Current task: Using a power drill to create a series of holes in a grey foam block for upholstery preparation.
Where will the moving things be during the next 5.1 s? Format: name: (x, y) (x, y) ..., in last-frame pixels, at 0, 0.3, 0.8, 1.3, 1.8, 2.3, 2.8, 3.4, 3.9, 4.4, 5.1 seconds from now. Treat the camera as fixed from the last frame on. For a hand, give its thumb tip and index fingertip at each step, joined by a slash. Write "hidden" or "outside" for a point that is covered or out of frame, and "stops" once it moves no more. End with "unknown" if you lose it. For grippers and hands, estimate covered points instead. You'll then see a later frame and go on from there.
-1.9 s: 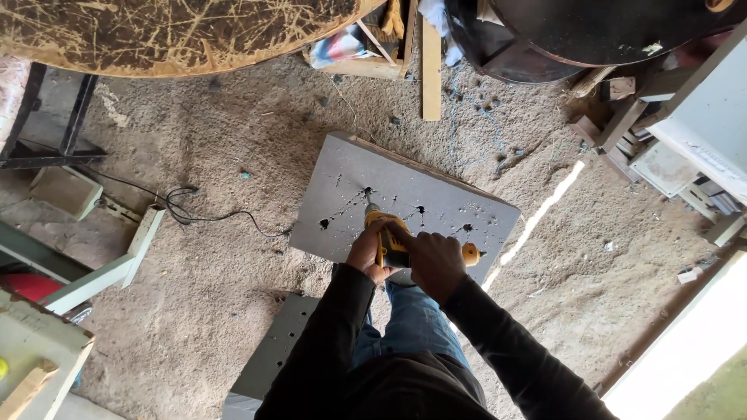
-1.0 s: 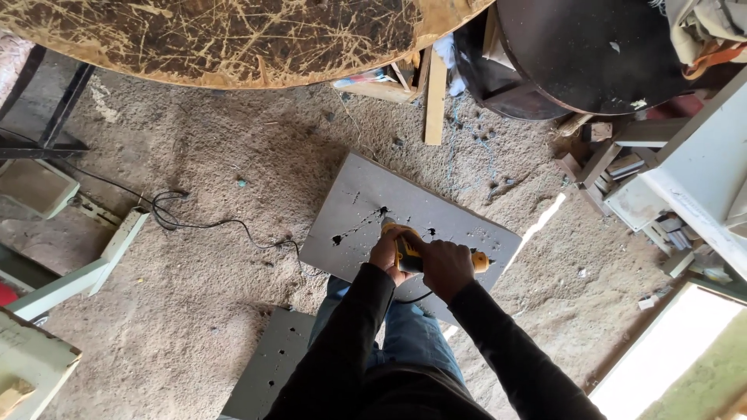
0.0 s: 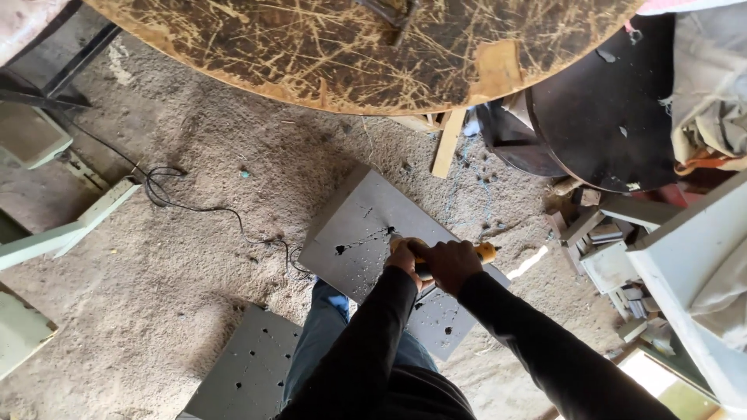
yellow and black corded power drill: (420, 257) (416, 253) (420, 256) (415, 254) (422, 254) (417, 255) (415, 256) (410, 253) (407, 308) (363, 322) (351, 308)
left hand: (409, 236)/(413, 249) (407, 232)/(411, 248) (410, 232)/(415, 252) (404, 234)/(409, 256) (405, 237)/(408, 262) (401, 239)/(404, 265) (403, 235)/(405, 263) (399, 236)/(402, 258) (394, 284)/(410, 294) (355, 296)/(369, 302) (341, 282)/(354, 288)
right hand: (439, 277)/(414, 248) (436, 276)/(411, 241) (441, 282)/(412, 240) (437, 278)/(406, 240) (446, 274)/(417, 242) (439, 274)/(409, 240) (437, 276)/(409, 243) (432, 278)/(420, 258) (439, 325)/(405, 287) (392, 339)/(358, 304) (371, 321)/(345, 289)

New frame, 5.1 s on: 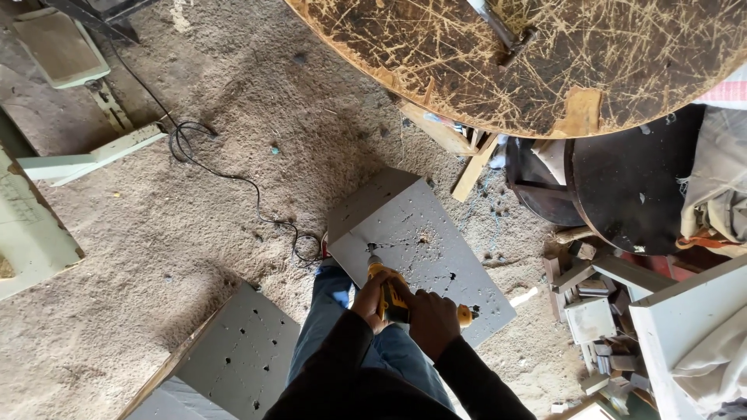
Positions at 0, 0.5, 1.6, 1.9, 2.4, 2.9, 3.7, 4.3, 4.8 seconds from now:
yellow and black corded power drill: (396, 299) (395, 294) (400, 283) (402, 282) (399, 281) (390, 278) (395, 271) (389, 269) (387, 267)
left hand: (390, 272)/(398, 280) (389, 268)/(397, 276) (386, 265)/(389, 280) (391, 266)/(394, 281) (386, 265)/(390, 279) (379, 260)/(384, 274) (384, 253)/(389, 271) (377, 254)/(385, 266) (378, 253)/(386, 264)
right hand: (415, 315)/(396, 279) (414, 310)/(396, 275) (415, 296)/(387, 271) (418, 294)/(393, 274) (412, 288)/(386, 270) (405, 287)/(380, 265) (414, 290)/(387, 259) (401, 277)/(384, 262) (395, 272)/(382, 264)

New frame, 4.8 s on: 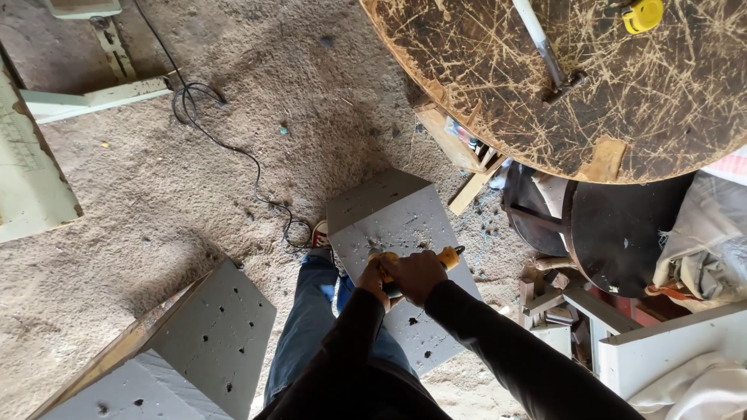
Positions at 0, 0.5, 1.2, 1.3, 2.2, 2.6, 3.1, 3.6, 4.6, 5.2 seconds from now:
yellow and black corded power drill: (391, 272) (392, 272) (389, 273) (389, 274) (387, 270) (391, 271) (391, 310) (383, 367) (376, 377) (439, 396)
left hand: (383, 256)/(387, 268) (385, 257)/(388, 270) (381, 257)/(386, 269) (381, 257)/(386, 268) (376, 253)/(387, 265) (378, 257)/(388, 265) (380, 287)/(392, 297) (373, 324)/(386, 334) (395, 335)/(396, 349) (466, 371)/(452, 375)
right hand: (401, 279)/(388, 269) (403, 276)/(384, 262) (400, 275)/(382, 262) (402, 276)/(383, 263) (395, 273)/(386, 266) (402, 277)/(389, 260) (402, 321)/(386, 291) (402, 391)/(389, 345) (365, 408)/(391, 363) outside/(456, 385)

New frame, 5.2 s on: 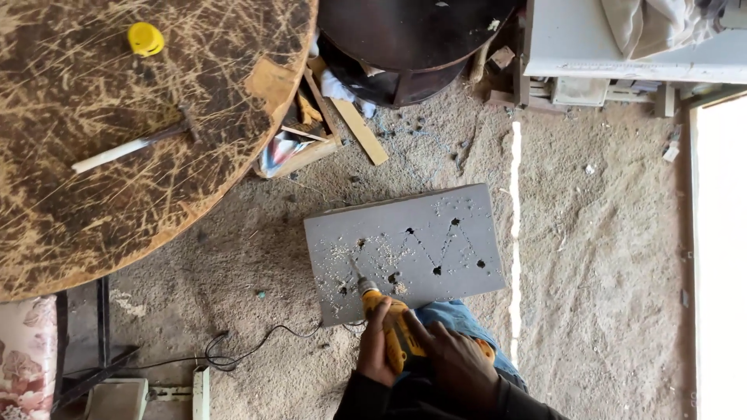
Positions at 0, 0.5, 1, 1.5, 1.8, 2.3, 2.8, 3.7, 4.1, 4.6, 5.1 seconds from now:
yellow and black corded power drill: (402, 335) (453, 288) (456, 272) (448, 253) (446, 249) (447, 252) (445, 258) (443, 253) (442, 249) (446, 246) (446, 243)
left hand: (388, 300)/(401, 306) (445, 257)/(450, 269) (446, 244)/(451, 253) (441, 227)/(440, 243) (438, 224)/(442, 239) (435, 229)/(437, 238) (434, 236)/(434, 245) (433, 229)/(436, 242) (432, 227)/(437, 238) (439, 227)/(432, 255) (441, 219)/(436, 250)
right hand: (421, 365)/(406, 311) (473, 315)/(461, 270) (472, 289)/(463, 250) (471, 271)/(453, 237) (471, 262)/(451, 233) (471, 259)/(450, 234) (472, 269)/(447, 237) (468, 264)/(448, 236) (466, 256)/(447, 232) stops

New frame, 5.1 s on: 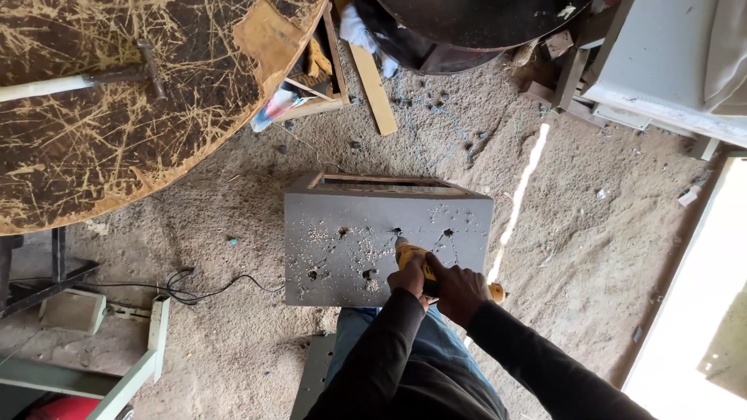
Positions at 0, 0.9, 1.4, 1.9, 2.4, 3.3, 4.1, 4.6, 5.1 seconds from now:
yellow and black corded power drill: (427, 273) (418, 261) (421, 264) (423, 262) (422, 260) (417, 257) (428, 348) (386, 413) outside
left hand: (429, 247)/(415, 272) (418, 244)/(405, 265) (427, 244)/(410, 266) (422, 242)/(411, 266) (418, 243)/(409, 265) (413, 241)/(413, 257) (411, 335)/(429, 331) (369, 398)/(392, 374) outside/(295, 411)
right hand: (445, 299)/(429, 259) (440, 285)/(420, 247) (442, 289)/(423, 249) (445, 287)/(424, 248) (442, 284)/(422, 244) (439, 277)/(414, 240) (459, 372)/(432, 322) outside/(389, 386) outside

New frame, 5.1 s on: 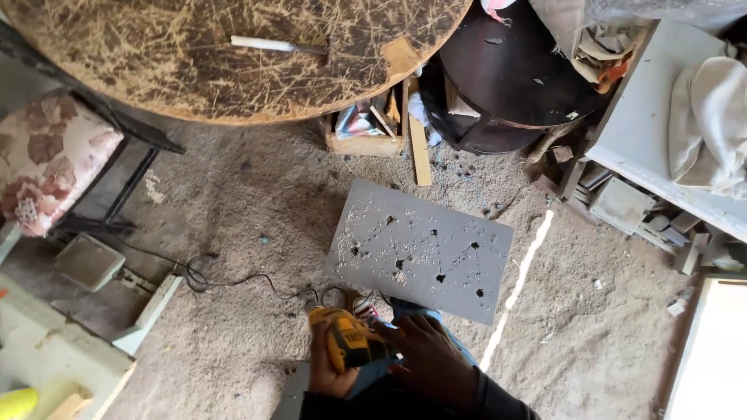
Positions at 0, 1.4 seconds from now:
yellow and black corded power drill: (349, 339) (298, 383)
left hand: (327, 320)/(346, 312) (281, 360)/(294, 354)
right hand: (384, 371)/(372, 323) (442, 381)/(439, 351)

